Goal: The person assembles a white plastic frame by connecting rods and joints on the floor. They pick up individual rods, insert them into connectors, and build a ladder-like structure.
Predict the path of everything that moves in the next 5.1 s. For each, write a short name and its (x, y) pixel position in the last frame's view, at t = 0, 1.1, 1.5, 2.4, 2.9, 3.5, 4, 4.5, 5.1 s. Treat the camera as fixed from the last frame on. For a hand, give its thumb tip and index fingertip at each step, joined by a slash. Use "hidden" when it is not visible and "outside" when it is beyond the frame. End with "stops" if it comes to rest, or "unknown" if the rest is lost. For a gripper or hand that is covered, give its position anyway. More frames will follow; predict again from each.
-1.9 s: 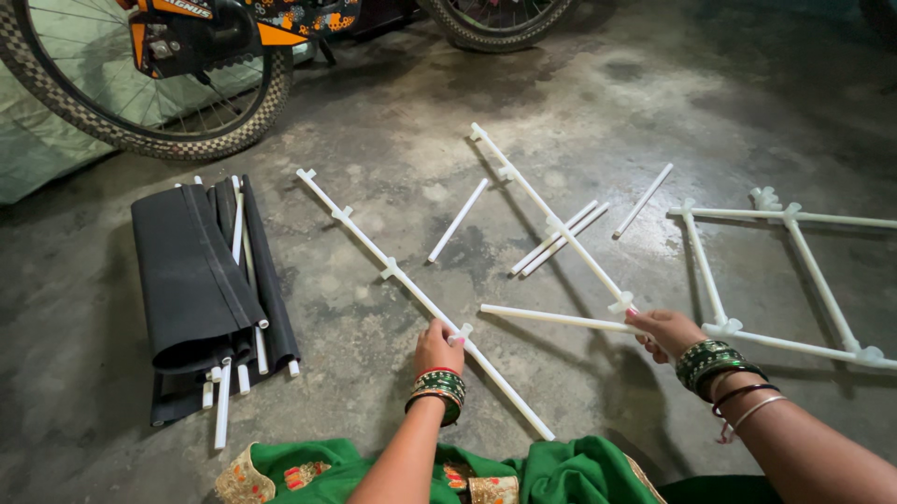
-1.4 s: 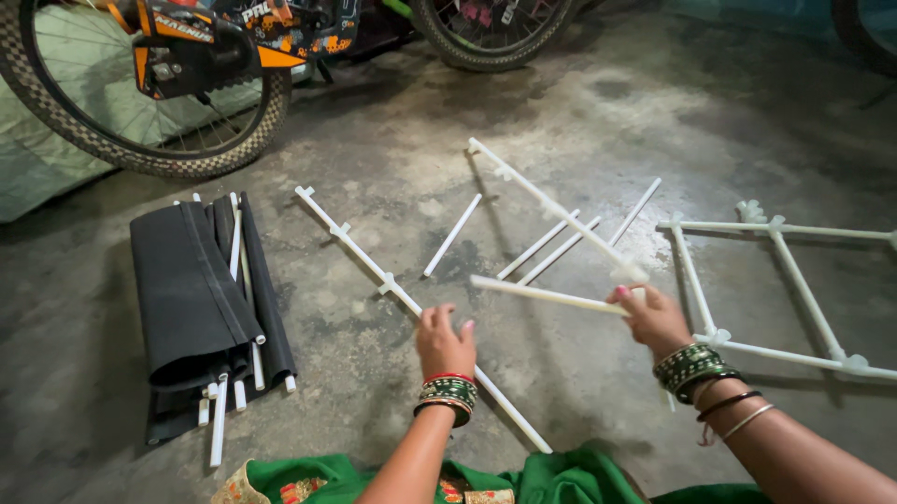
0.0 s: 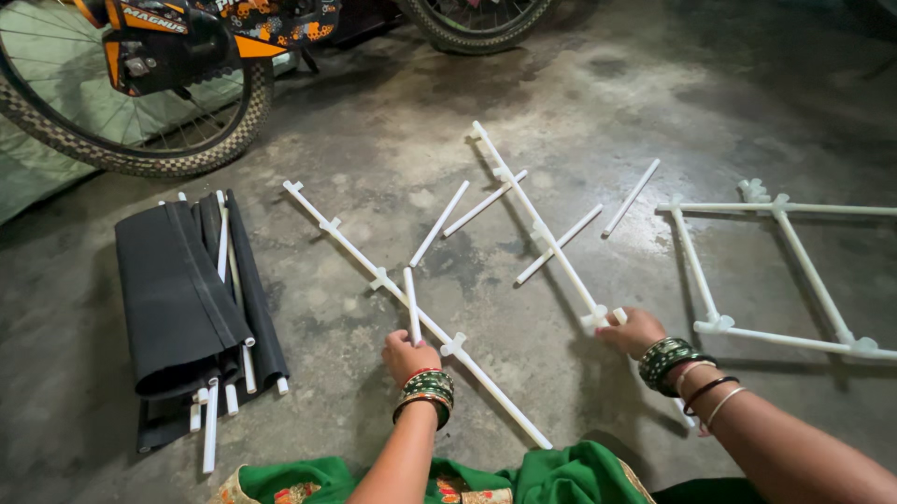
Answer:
long white pole with connectors: (537, 224) (472, 265) (444, 269) (431, 270) (422, 255) (359, 261) (365, 228) (349, 249) (356, 216)
short white plastic rod: (412, 308) (385, 354) stops
short white plastic rod: (655, 368) (686, 397) (665, 379) (626, 370) (626, 378) (607, 328) (604, 353) (599, 334) (598, 346)
left hand: (416, 341)/(401, 333) (539, 314)/(536, 316) (525, 311)/(522, 312) (529, 311)/(521, 310) (529, 313)/(520, 307) (498, 291)/(489, 286) (505, 292)/(495, 286) (493, 292)/(484, 286) (499, 286)/(492, 282)
right hand: (596, 332)/(606, 324) (636, 364)/(618, 341) (603, 338)/(589, 315) (587, 350)/(583, 347) (581, 349)/(578, 353) (597, 334)/(614, 337) (594, 342)/(605, 380) (584, 331)/(577, 322) (581, 331)/(573, 342)

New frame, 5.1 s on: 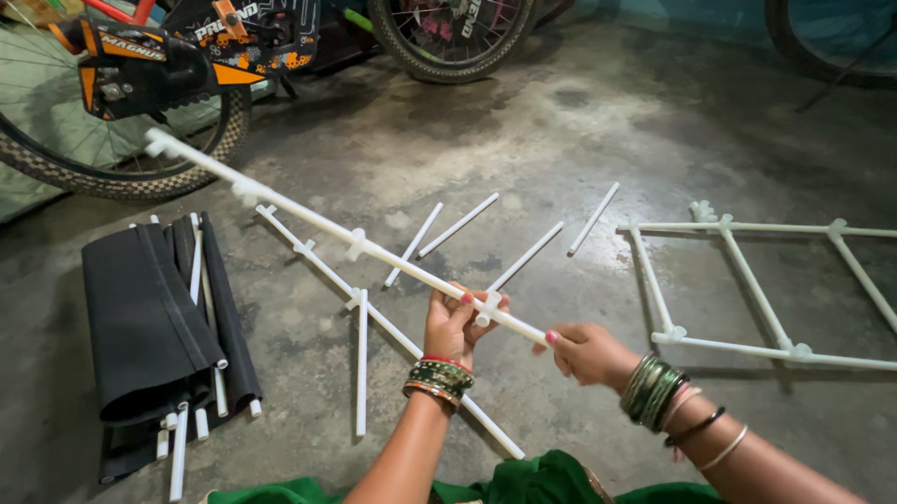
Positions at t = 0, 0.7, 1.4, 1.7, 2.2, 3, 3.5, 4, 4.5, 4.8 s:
long white pole with connectors: (334, 230) (358, 245) (376, 242) (405, 195) (379, 232) (464, 264) (473, 269) stops
long white pole with connectors: (388, 328) (388, 328) (388, 328) (388, 328) (388, 328) (388, 328) (389, 326) (390, 326) (399, 323) (417, 327)
short white plastic rod: (563, 349) (569, 358) (567, 367) (593, 397) (590, 384) (623, 386) (629, 391) stops
left hand: (470, 293)/(464, 290) (479, 300)/(471, 298) (481, 302)/(476, 298) (506, 304)/(504, 297) (474, 285)/(473, 278) (417, 335)/(405, 335) (434, 352)/(413, 351) (436, 361)/(420, 351) (449, 349)/(441, 340) (458, 345)/(444, 333)
right hand: (547, 335)/(541, 346) (551, 345)/(546, 369) (542, 345)/(549, 372) (541, 329)/(525, 359) (535, 349)/(532, 362) (568, 348)/(577, 352) (574, 355)/(581, 361) (570, 361)/(579, 340) (505, 414)/(503, 380) (524, 396)/(512, 395)

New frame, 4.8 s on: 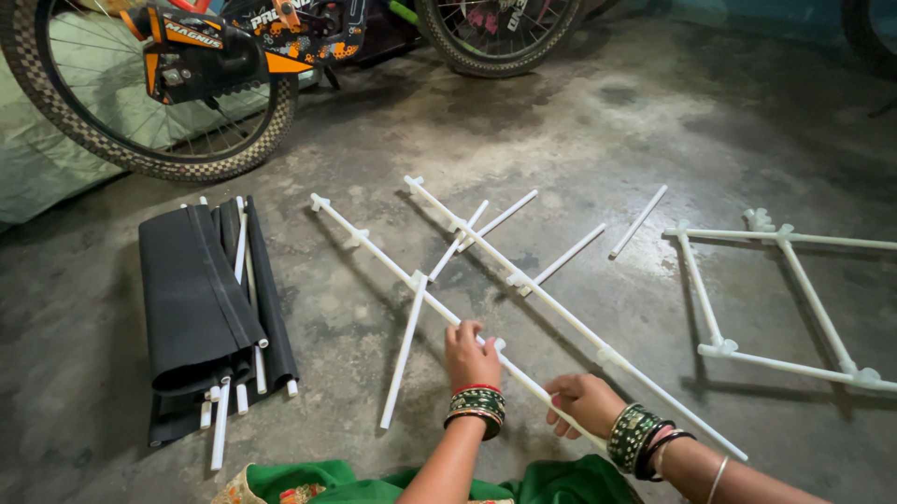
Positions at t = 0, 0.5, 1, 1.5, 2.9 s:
long white pole with connectors: (454, 321) (465, 319) (468, 324) (468, 325) (470, 337)
short white plastic rod: (404, 351) (380, 352) (306, 368) stops
left hand: (491, 341)/(479, 329) (429, 325)/(390, 322) (456, 334)/(436, 329) (466, 337)/(447, 330) (768, 293)/(743, 253)
right hand: (556, 398)/(543, 397) (563, 392)/(556, 405) (574, 406)/(571, 405) (574, 405)/(572, 407) (869, 339)/(848, 337)

